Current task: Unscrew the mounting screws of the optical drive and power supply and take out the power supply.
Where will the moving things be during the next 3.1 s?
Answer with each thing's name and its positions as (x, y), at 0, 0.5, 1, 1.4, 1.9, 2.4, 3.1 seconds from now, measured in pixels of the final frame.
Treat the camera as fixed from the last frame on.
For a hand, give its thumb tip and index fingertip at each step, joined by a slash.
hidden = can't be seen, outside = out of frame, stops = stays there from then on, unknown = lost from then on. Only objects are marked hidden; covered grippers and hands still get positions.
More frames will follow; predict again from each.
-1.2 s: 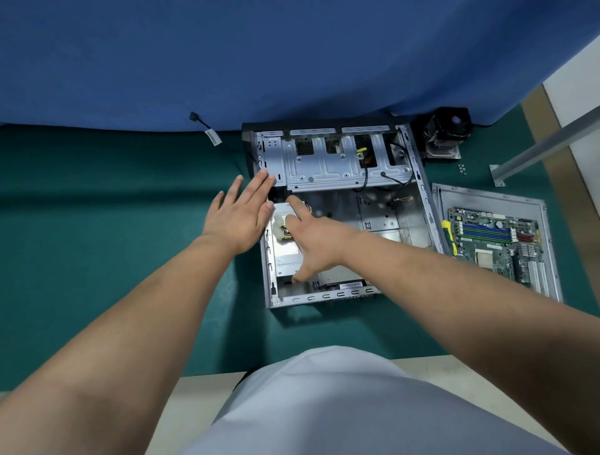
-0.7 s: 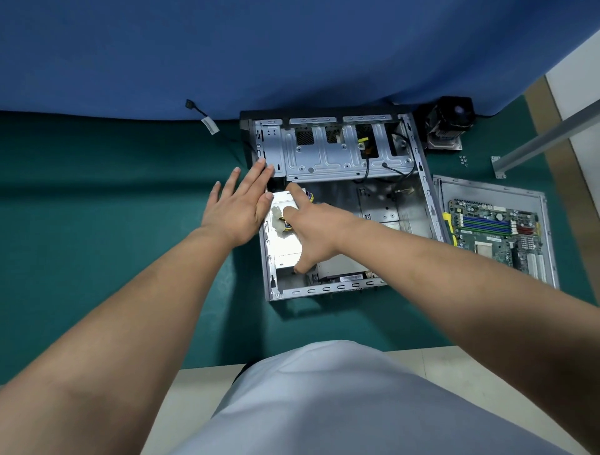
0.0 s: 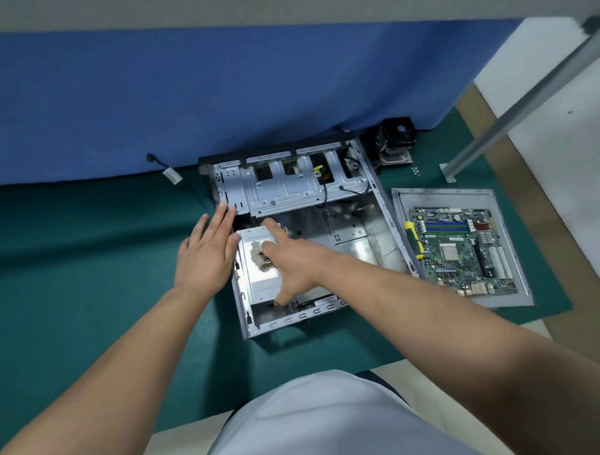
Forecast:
gray power supply with cables: (266, 264) (280, 256) (343, 228) (384, 192) (475, 183) (484, 231) (475, 246)
left hand: (236, 235)/(232, 210) (240, 249)/(236, 226) (342, 283)/(313, 223) (395, 220)/(346, 171) (479, 177)/(447, 166) (479, 223)/(440, 223) (465, 251)/(457, 247)
right hand: (283, 302)/(270, 254) (299, 291)/(288, 247) (341, 260)/(362, 223) (422, 159)/(427, 164) (514, 179)/(498, 165) (501, 232)/(505, 211) (485, 240)/(498, 223)

